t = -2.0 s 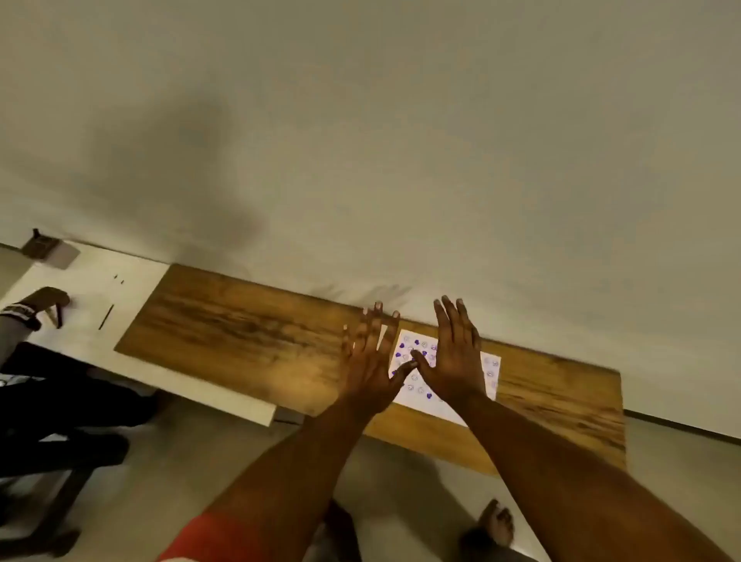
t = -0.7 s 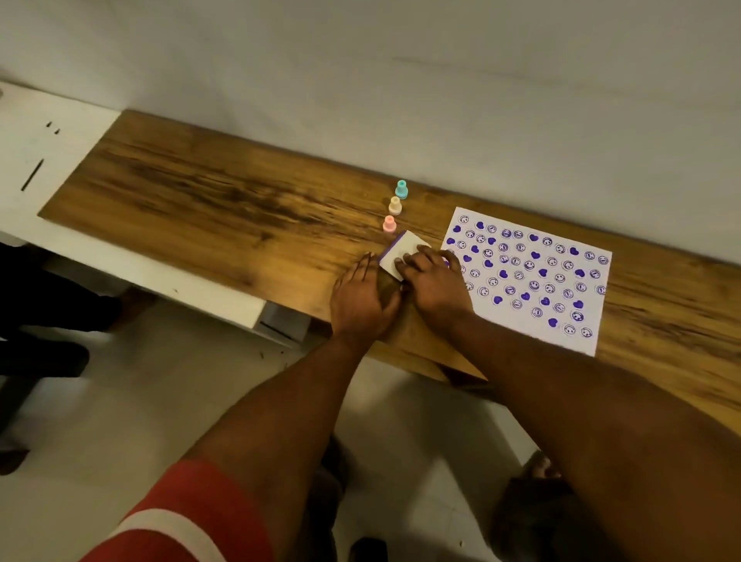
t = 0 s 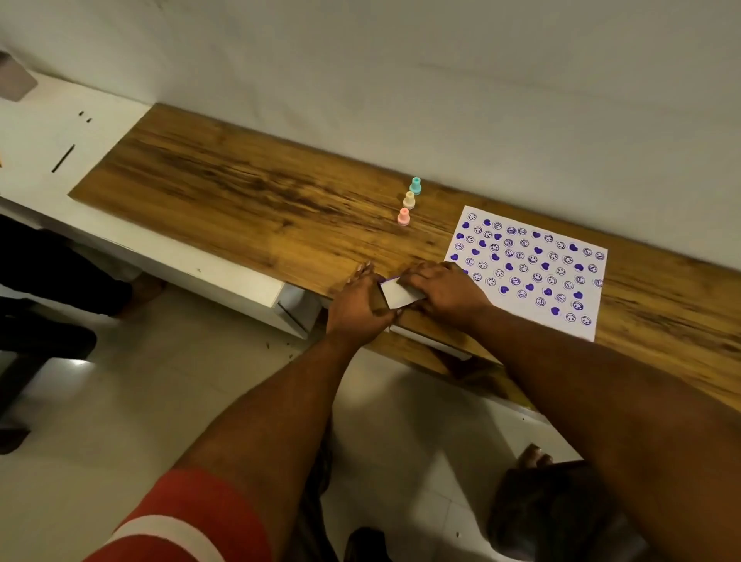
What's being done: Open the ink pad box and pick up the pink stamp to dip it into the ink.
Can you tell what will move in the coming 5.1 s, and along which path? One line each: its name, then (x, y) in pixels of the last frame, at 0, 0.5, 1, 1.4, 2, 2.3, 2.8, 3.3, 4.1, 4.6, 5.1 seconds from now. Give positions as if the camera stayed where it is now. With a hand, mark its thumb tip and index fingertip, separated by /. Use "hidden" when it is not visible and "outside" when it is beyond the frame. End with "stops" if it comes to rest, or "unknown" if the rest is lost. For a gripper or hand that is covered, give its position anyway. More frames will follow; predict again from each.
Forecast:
purple ink pad box with white lid: (403, 292) (406, 293) (408, 279) (408, 280) (405, 285) (405, 285) (405, 285) (405, 285) (405, 285) (405, 279) (404, 277)
pink stamp: (403, 217) (403, 217) (403, 217) (403, 217) (397, 220) (367, 235) (360, 256) (360, 262) (360, 257) (420, 282) (416, 287)
left hand: (400, 308)/(382, 279) (400, 311)/(379, 277) (402, 310)/(373, 269) (401, 309)/(375, 269) (365, 272)/(356, 253) (355, 265)/(339, 249) (357, 266)/(351, 259) (361, 272)/(351, 261) (362, 268)/(350, 263) (414, 304)/(401, 268) (414, 302)/(405, 275)
right hand: (411, 301)/(401, 275) (407, 287)/(401, 276) (397, 261)/(402, 251) (401, 254)/(405, 246) (396, 213)/(403, 206) (369, 233)/(372, 231) (352, 255)/(362, 250) (358, 258)/(365, 254) (358, 255)/(364, 248) (414, 279)/(431, 281) (419, 290)/(427, 284)

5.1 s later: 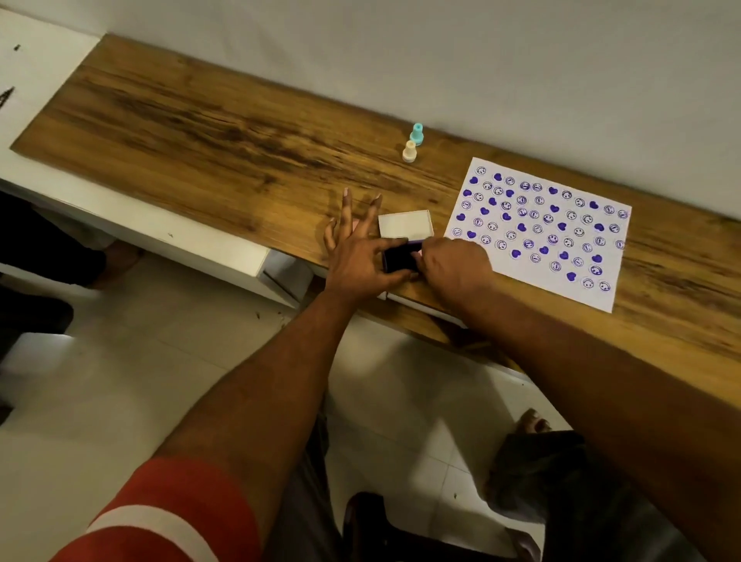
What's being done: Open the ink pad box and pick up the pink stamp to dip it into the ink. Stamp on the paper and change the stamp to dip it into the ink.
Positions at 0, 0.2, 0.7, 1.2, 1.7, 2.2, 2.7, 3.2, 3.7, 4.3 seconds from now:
pink stamp: (418, 253) (418, 253) (513, 276) (618, 302) (610, 300) (639, 294) (671, 287) (707, 280) (605, 236) (377, 209)
left hand: (416, 270)/(406, 240) (416, 269)/(406, 240) (418, 274)/(405, 241) (575, 330)/(575, 271) (588, 330)/(585, 280) (587, 327)/(588, 281) (593, 330)/(590, 282) (589, 329)/(589, 283) (559, 304)/(557, 256) (360, 233)/(341, 209)
right hand: (421, 256)/(430, 250) (418, 249)/(434, 247) (505, 232)/(515, 256) (623, 291)/(630, 318) (609, 290)/(621, 302) (617, 281)/(631, 292) (618, 295)/(627, 293) (726, 278)/(689, 289) (604, 234)/(611, 230) (374, 211)/(379, 196)

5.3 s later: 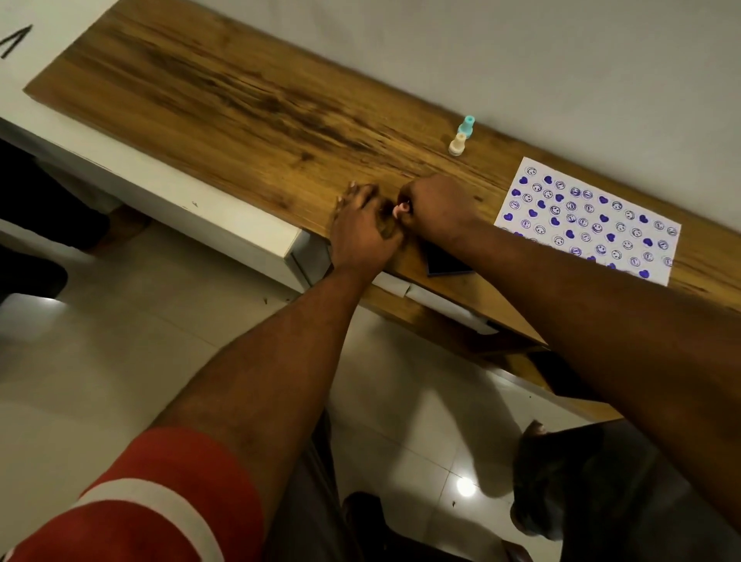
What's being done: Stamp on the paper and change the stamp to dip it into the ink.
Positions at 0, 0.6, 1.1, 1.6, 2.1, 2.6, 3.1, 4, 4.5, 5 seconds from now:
purple ink pad box with white lid: (445, 261) (445, 261) (445, 261) (445, 261) (445, 261) (445, 261) (445, 261) (451, 240) stops
cream stamp: (457, 145) (457, 145) (457, 140) (435, 174) (409, 218) (398, 231) (395, 231) (470, 240) hidden hidden
left hand: (402, 223)/(388, 205) (396, 216)/(380, 199) (399, 211)/(377, 194) (394, 214)/(370, 190) (399, 243)/(385, 221) (397, 245)/(386, 207) (395, 245)/(390, 212) (455, 258)/(437, 212) (457, 271)/(443, 235) (460, 274)/(444, 245)
right hand: (397, 205)/(402, 203) (391, 187)/(409, 183) (455, 148)/(469, 126) (432, 176)/(441, 164) (404, 223)/(413, 207) (389, 228)/(415, 234) (391, 225)/(403, 230) (472, 234)/(488, 239) (470, 222)/(490, 225) (457, 266)/(478, 252)

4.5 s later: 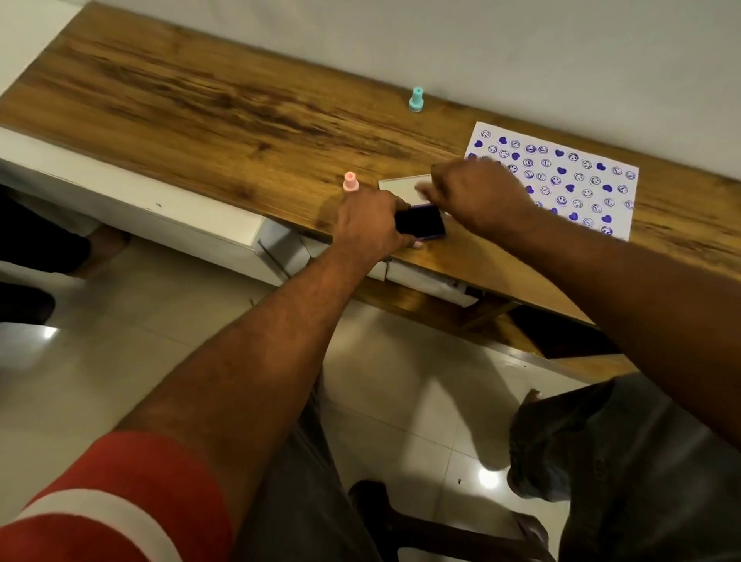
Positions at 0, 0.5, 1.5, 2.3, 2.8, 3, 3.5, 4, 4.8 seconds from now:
cream stamp: hidden hidden (639, 245) (626, 254) (643, 242) (651, 237) (671, 223) (680, 205) (382, 200)
left hand: (420, 237)/(403, 204) (423, 239)/(406, 214) (599, 288)/(590, 229) (600, 298)/(593, 244) (596, 299)/(594, 245) (597, 298)/(596, 243) (597, 299)/(591, 243) (593, 295)/(596, 242) (371, 230)/(349, 214)
right hand: (420, 182)/(443, 184) (420, 232)/(439, 216) (653, 233)/(631, 255) (629, 242)/(636, 269) (615, 247)/(629, 252) (612, 248)/(628, 252) (685, 215)/(653, 243) (688, 203)/(662, 214) (386, 205)/(380, 189)

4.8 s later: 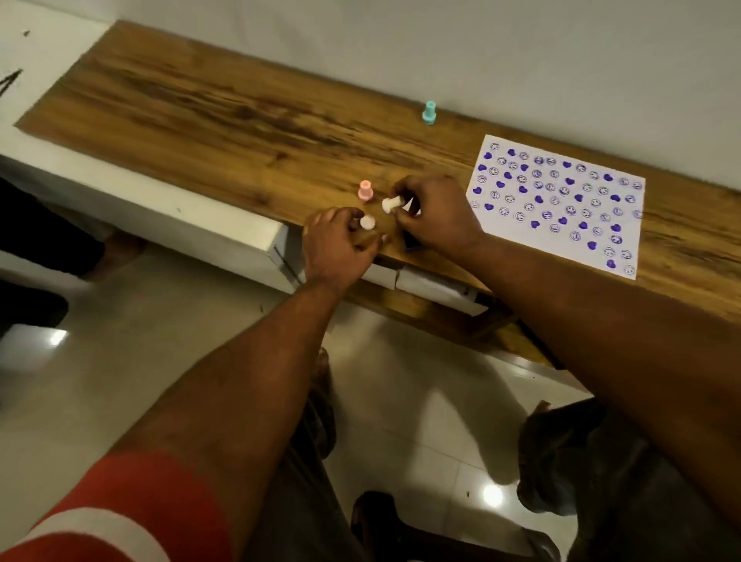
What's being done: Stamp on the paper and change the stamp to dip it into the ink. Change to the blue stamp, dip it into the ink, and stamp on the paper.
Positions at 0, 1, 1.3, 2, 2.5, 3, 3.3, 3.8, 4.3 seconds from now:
cream stamp: (393, 204) (367, 211) (347, 200) stops
blue stamp: (430, 112) (430, 112) (430, 112) (409, 138) (388, 205) (381, 219) (380, 221) (376, 222) (431, 211)
left hand: (381, 233)/(360, 218) (367, 227)/(360, 221) (351, 206)/(341, 200) (353, 222)/(332, 197) (373, 228)/(354, 211) (377, 229)/(368, 221) (378, 228)/(368, 225) (376, 232)/(366, 220) (380, 233)/(363, 214)
right hand: (396, 209)/(391, 194) (359, 213)/(374, 209) (412, 161)/(420, 160) (407, 142)/(417, 130) (380, 204)/(388, 193) (375, 207)/(386, 204) (374, 202)/(399, 215) (373, 215)/(385, 209) (426, 200)/(445, 214)

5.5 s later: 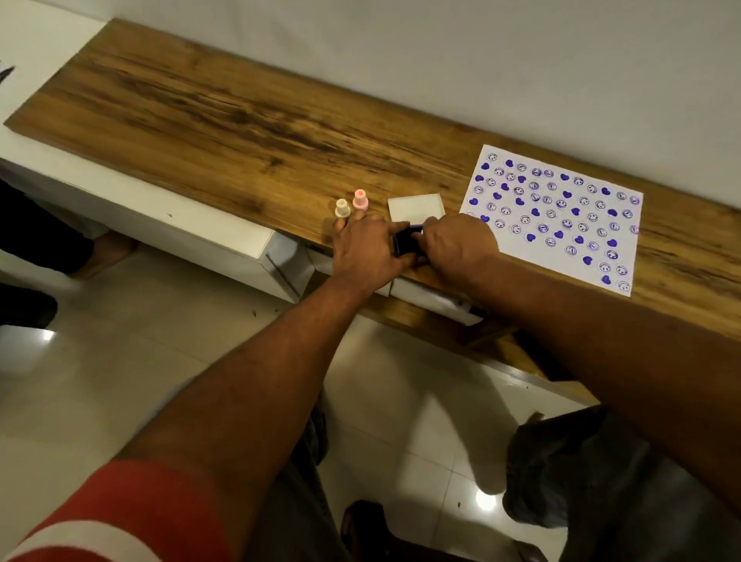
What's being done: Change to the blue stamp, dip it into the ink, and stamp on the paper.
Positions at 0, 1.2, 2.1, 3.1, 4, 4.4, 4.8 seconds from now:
blue stamp: (419, 231) (610, 253) (615, 247) (686, 231) (544, 207) (409, 226) (371, 227)
left hand: (420, 253)/(401, 221) (549, 290)/(537, 243) (575, 308)/(566, 259) (578, 305)/(565, 260) (488, 256)/(473, 221) (375, 237)/(354, 224) (373, 241)/(359, 228)
right hand: (423, 238)/(436, 232) (626, 238)/(601, 263) (625, 237)/(627, 269) (705, 221)/(667, 246) (538, 206)/(550, 200) (409, 234)/(412, 221) (369, 233)/(372, 218)

